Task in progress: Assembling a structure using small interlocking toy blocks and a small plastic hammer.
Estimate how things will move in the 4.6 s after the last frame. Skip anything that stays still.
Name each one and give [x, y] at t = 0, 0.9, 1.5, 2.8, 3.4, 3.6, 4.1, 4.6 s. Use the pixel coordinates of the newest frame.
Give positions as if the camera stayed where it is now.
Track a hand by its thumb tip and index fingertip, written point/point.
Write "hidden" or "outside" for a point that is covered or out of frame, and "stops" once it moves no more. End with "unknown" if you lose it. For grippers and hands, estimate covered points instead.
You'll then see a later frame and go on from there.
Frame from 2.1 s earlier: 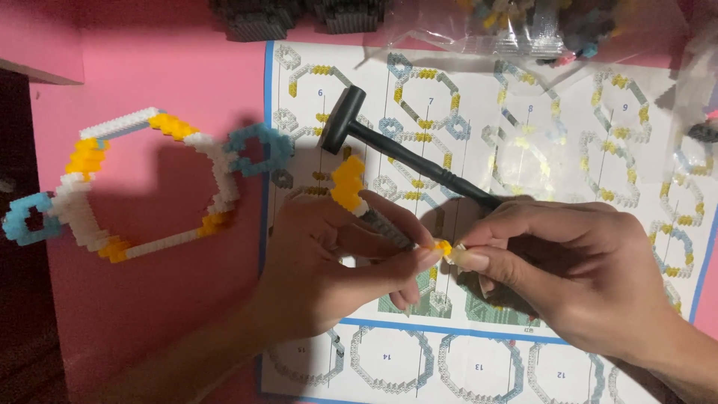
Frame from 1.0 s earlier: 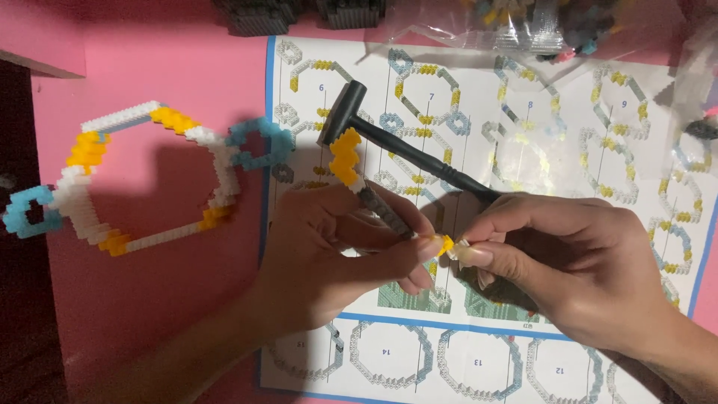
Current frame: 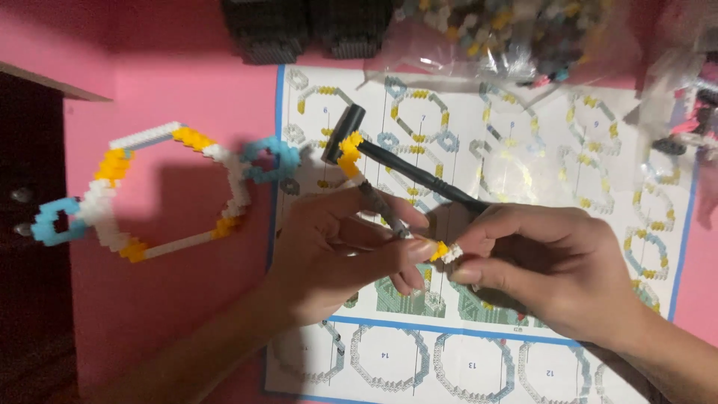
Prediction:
black plastic hammer: [395, 164] [431, 158] [560, 92] [636, 225] [558, 223] [581, 219] [458, 146] [406, 159]
yellow, grey and white block strip: [384, 208] [356, 188] [405, 174] [407, 187] [416, 197] [421, 196] [440, 276] [441, 273]
left hand: [423, 255]/[422, 230] [392, 205]/[391, 246] [417, 195]/[358, 222] [425, 282]/[426, 174] [426, 291]/[425, 176] [427, 289]/[426, 176] [421, 273]/[442, 262] [433, 267]/[414, 276]
right hand: [462, 275]/[461, 254] [539, 197]/[533, 150] [707, 131]/[661, 184] outside/[703, 303] [617, 280]/[629, 279] [623, 282]/[620, 289] [548, 208]/[558, 209] [512, 247]/[504, 219]

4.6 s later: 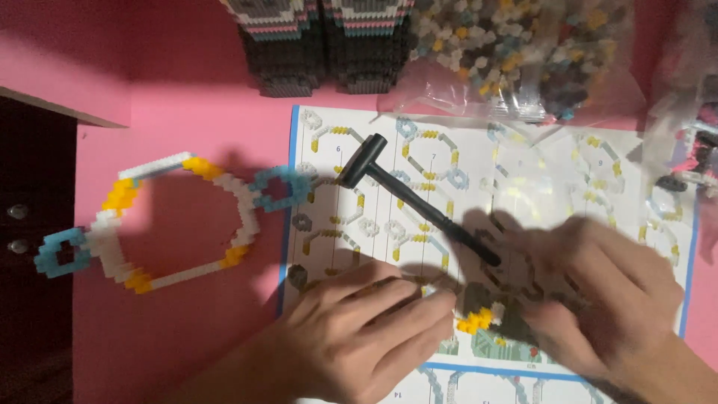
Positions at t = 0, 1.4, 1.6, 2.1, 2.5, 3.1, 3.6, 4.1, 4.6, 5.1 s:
yellow, grey and white block strip: [460, 321] [381, 314] [369, 272] [355, 245] [353, 239] [355, 246] [364, 257] stops
left hand: [452, 316]/[431, 322] [457, 332]/[452, 317] [437, 297]/[438, 326] [428, 265]/[441, 297] [420, 261]/[434, 254] [422, 277]/[433, 281] [426, 285]/[440, 281] [425, 284]/[441, 288] [426, 288]/[447, 302] [425, 287]/[443, 301]
right hand: [525, 289]/[515, 257] [462, 371]/[463, 308] [629, 248]/[641, 240] [694, 186]/[690, 173] [703, 173]/outside [472, 310]/[468, 297] [469, 305]/[468, 279] [479, 299]/[474, 284] [474, 300]/[462, 289] [470, 296]/[455, 285]

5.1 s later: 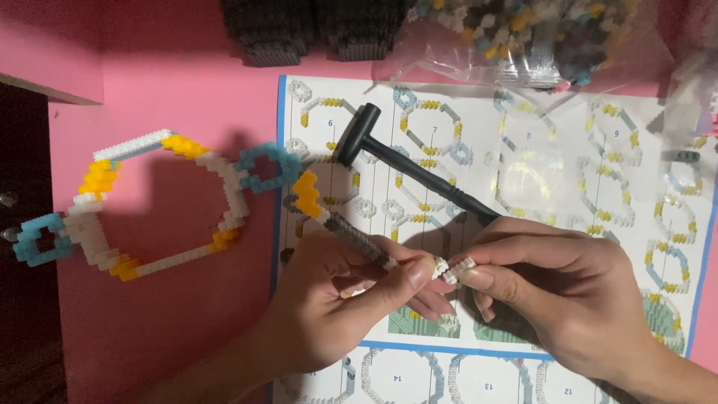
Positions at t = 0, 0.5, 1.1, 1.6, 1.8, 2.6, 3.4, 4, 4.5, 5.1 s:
black plastic hammer: [409, 167] [409, 167] [409, 167] [409, 167] [409, 167] [409, 167] [417, 155] [461, 120] [567, 190] [531, 180]
yellow, grey and white block strip: [358, 238] [359, 241] [357, 240] [358, 241] [358, 246] [385, 209] [422, 218] [426, 232] [387, 196] [390, 196]
small white block piece: [458, 270] [457, 271] [457, 273] [458, 271] [458, 268] [481, 249] [486, 245] [490, 242] hidden hidden
left hand: [424, 270]/[443, 284] [422, 272]/[441, 286] [424, 273]/[442, 285] [423, 271]/[442, 289] [421, 272]/[441, 287] [353, 195]/[343, 185] [419, 256]/[419, 228] [412, 265]/[428, 233] [387, 227]/[388, 184] [388, 225]/[388, 184]
right hand: [473, 278]/[456, 267] [469, 276]/[455, 271] [470, 283]/[457, 269] [471, 278]/[457, 269] [468, 272]/[457, 272] [486, 256]/[486, 257] [497, 206]/[507, 173] [561, 181]/[555, 147] [704, 179]/[703, 208] [690, 178]/[676, 200]

